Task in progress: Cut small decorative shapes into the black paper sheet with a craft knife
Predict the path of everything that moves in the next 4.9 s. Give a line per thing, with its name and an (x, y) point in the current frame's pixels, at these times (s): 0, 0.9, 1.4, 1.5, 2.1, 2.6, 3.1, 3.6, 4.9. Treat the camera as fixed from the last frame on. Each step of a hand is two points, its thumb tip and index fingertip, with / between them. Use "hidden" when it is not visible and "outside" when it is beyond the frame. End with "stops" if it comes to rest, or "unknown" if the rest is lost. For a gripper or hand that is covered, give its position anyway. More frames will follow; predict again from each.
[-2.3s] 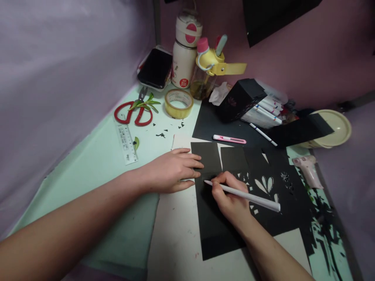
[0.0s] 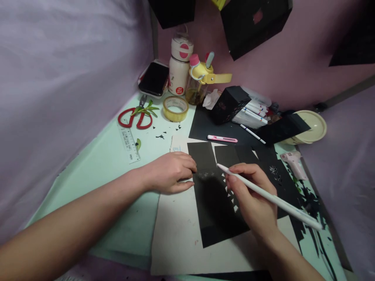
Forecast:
white pen: (268, 196) (230, 189) (232, 190) (232, 190) (233, 190) (231, 192) (233, 191) (233, 192) (247, 184)
left hand: (195, 183)/(192, 184) (194, 180)/(189, 182) (194, 179)/(189, 182) stops
right hand: (230, 175)/(229, 174) (206, 180)/(206, 184) (207, 181)/(210, 188) (207, 181)/(208, 186) (207, 181)/(210, 187) (205, 182)/(207, 188) (208, 180)/(209, 186) (207, 182)/(210, 190) (223, 171)/(226, 181)

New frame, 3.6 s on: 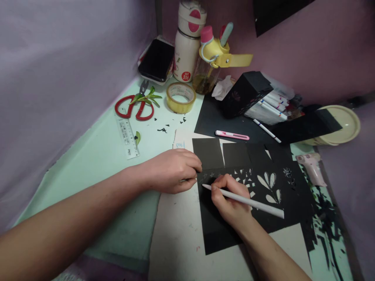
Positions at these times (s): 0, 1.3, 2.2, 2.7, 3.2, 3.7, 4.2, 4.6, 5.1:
white pen: (244, 200) (262, 192) (266, 177) (279, 181) (286, 191) (252, 197) (251, 198) stops
left hand: (196, 177)/(193, 183) (197, 180)/(196, 185) (209, 202)/(228, 180) (204, 174)/(210, 162) (201, 184)/(206, 171) stops
right hand: (213, 185)/(217, 195) (233, 175)/(237, 186) (269, 158)/(257, 152) (275, 164)/(264, 157) (248, 178)/(244, 179) (223, 183)/(228, 190) (220, 183)/(225, 190) (219, 183)/(224, 191) (218, 185)/(222, 192)

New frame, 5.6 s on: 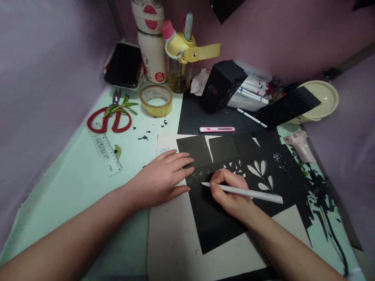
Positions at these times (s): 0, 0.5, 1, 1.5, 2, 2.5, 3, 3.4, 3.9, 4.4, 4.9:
white pen: (243, 192) (239, 192) (240, 194) (242, 195) (252, 194) (258, 184) (244, 186) (242, 185) (244, 186) (243, 188) (246, 186)
right hand: (212, 183)/(218, 191) (210, 182)/(214, 190) (209, 182)/(214, 189) (210, 183)/(217, 192) (218, 181)/(224, 192) (225, 176)/(231, 182) (216, 178)/(220, 186) (215, 178)/(219, 185) (216, 178)/(220, 186) (216, 179)/(221, 187) (217, 179)/(225, 186)

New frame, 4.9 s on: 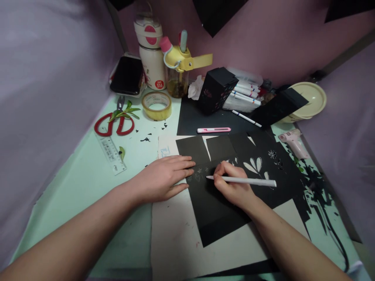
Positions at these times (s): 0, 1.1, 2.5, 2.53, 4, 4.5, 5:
white pen: (241, 180) (241, 181) (239, 182) (239, 182) (258, 170) (287, 186) (248, 179)
right hand: (215, 175)/(222, 181) (213, 174)/(219, 181) (213, 177)/(217, 184) (213, 178)/(217, 184) (230, 159)/(229, 163) (240, 180)/(241, 185) (223, 171)/(223, 180)

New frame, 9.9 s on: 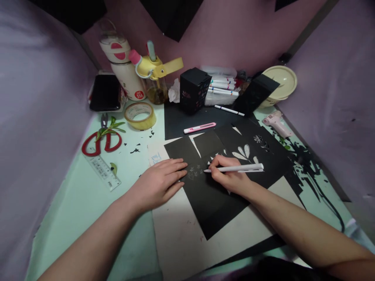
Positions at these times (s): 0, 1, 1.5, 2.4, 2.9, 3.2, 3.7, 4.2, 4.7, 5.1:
white pen: (234, 169) (239, 161) (235, 164) (236, 165) stops
right hand: (212, 168)/(215, 175) (218, 164)/(217, 167) (215, 167)/(217, 172) (213, 168)/(216, 173) (214, 168)/(217, 174) stops

